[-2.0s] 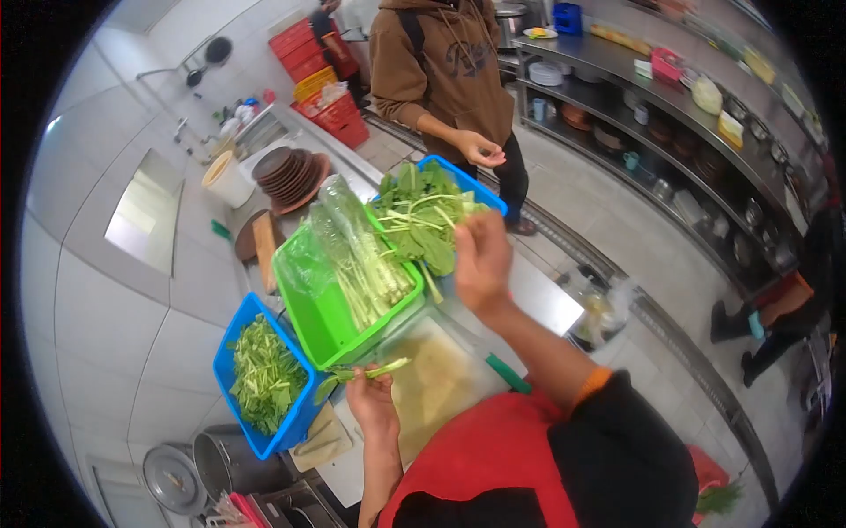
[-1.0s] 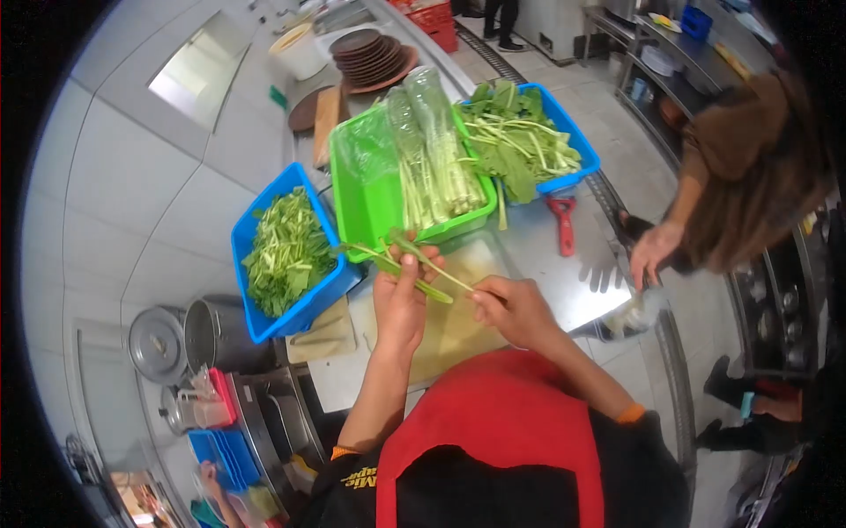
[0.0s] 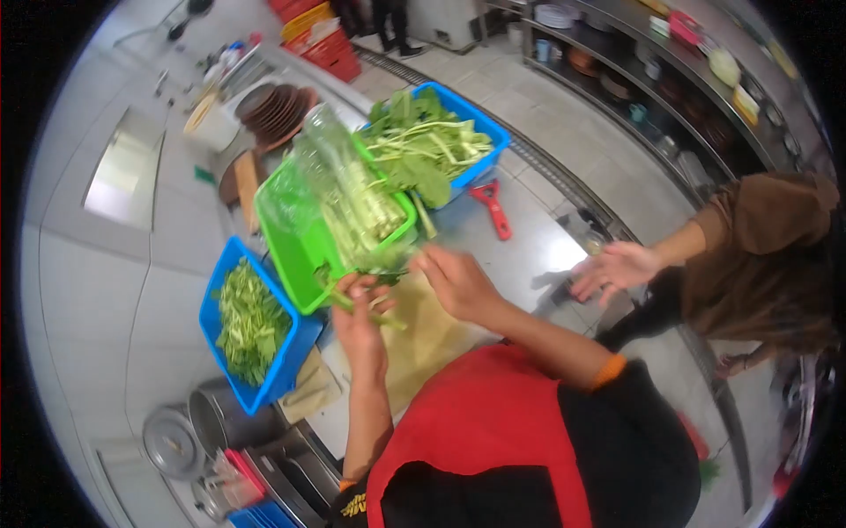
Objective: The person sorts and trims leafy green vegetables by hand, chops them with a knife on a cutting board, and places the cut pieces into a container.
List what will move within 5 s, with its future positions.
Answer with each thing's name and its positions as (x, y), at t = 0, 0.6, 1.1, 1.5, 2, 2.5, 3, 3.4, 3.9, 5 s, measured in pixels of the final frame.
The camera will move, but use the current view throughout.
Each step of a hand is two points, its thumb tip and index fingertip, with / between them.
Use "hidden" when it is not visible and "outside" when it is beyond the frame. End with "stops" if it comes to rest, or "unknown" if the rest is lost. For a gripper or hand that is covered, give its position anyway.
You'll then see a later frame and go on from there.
small bunch of leafy green stalks: (362, 301) (356, 316) (366, 293) (392, 309) (336, 346) (322, 383) (341, 398) (349, 379) (314, 374) (364, 350)
left hand: (362, 283)/(362, 270) (343, 301)/(358, 299) (354, 281)/(363, 270) (403, 298)/(405, 288) (305, 324)/(319, 297) (265, 380)/(290, 342) (318, 384)/(354, 361) (333, 377)/(364, 373) (271, 363)/(298, 347) (373, 339)/(390, 345)
right hand: (419, 260)/(422, 258) (587, 268)/(615, 234) (663, 334)/(674, 341) (603, 315)/(599, 306) (412, 369)/(416, 372) (410, 381)/(412, 385) (331, 344)/(302, 328) (343, 272)/(339, 274) (394, 293)/(371, 267) (396, 351)/(373, 339)

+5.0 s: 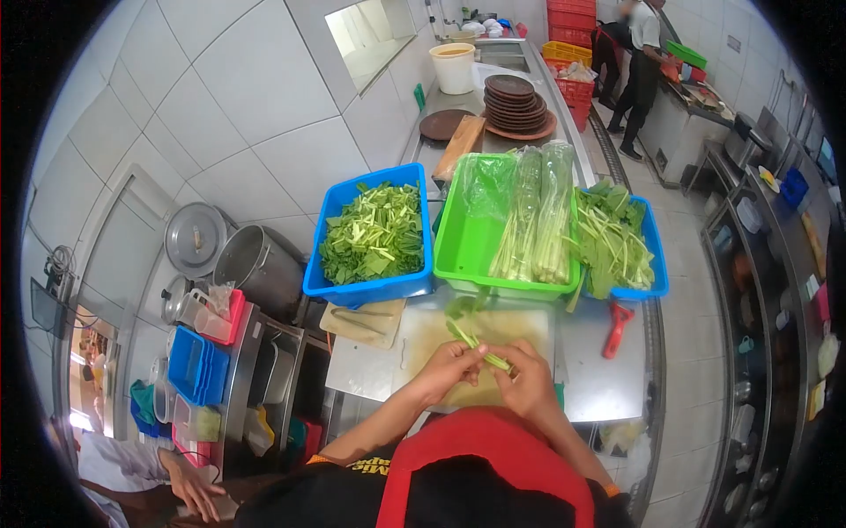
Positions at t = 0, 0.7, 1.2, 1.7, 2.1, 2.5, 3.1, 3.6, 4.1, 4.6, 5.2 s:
small bunch of leafy green stalks: (472, 343) (471, 338) (437, 321) (415, 314) (417, 319) (434, 317) (437, 328) (438, 333) (448, 343) (462, 339) (449, 336)
left hand: (483, 342)/(487, 356) (483, 349)/(490, 338) (420, 291)/(431, 279) (390, 287)/(403, 264) (415, 299)/(415, 287) (454, 325)/(445, 300) (442, 341)/(432, 330) (442, 346)/(431, 331) (457, 345)/(454, 345) (475, 344)/(477, 343) (445, 321)/(456, 316)
right hand: (497, 365)/(491, 343) (493, 361)/(499, 356) (479, 381)/(488, 376) (478, 386)/(481, 378) (477, 369)/(474, 346) (453, 331)/(453, 314) (457, 333)/(454, 324) (447, 337)/(452, 335) (469, 338)/(472, 334) (548, 294)/(547, 295) (468, 375)/(470, 330)

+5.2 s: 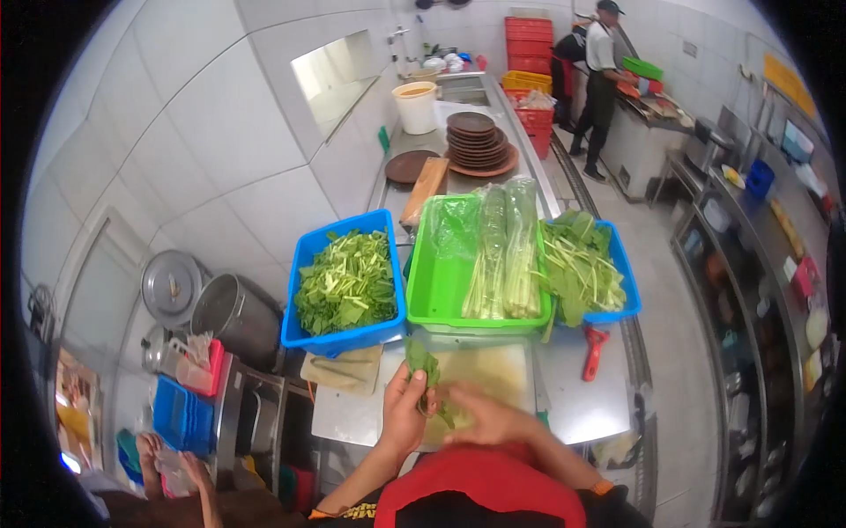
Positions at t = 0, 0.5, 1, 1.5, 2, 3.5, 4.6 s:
small bunch of leafy green stalks: (428, 381) (405, 377) (439, 387) (428, 386) (423, 385) (410, 395) (427, 399)
left hand: (423, 368)/(433, 361) (351, 332)/(353, 318) (453, 395)/(464, 400) (456, 388)/(458, 380) (462, 394)/(456, 376) (409, 388)/(408, 372) (379, 396)/(376, 395)
right hand: (451, 415)/(448, 373) (459, 414)/(449, 412) (479, 397)/(466, 376) (472, 394)/(472, 388) (469, 398)/(475, 392) (442, 411)/(445, 410) (456, 401)/(462, 403)

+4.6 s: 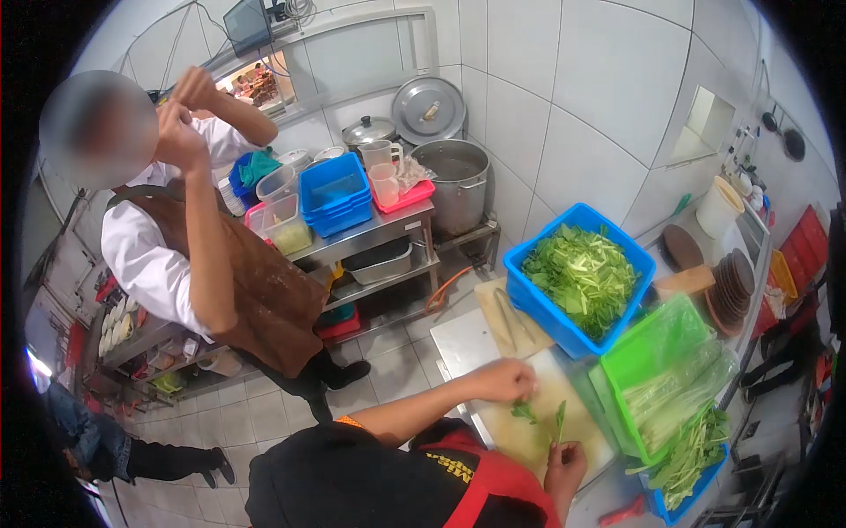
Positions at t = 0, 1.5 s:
left hand: (534, 384)/(529, 378) (553, 433)/(568, 424)
right hand: (556, 443)/(557, 448) (566, 438)/(572, 438)

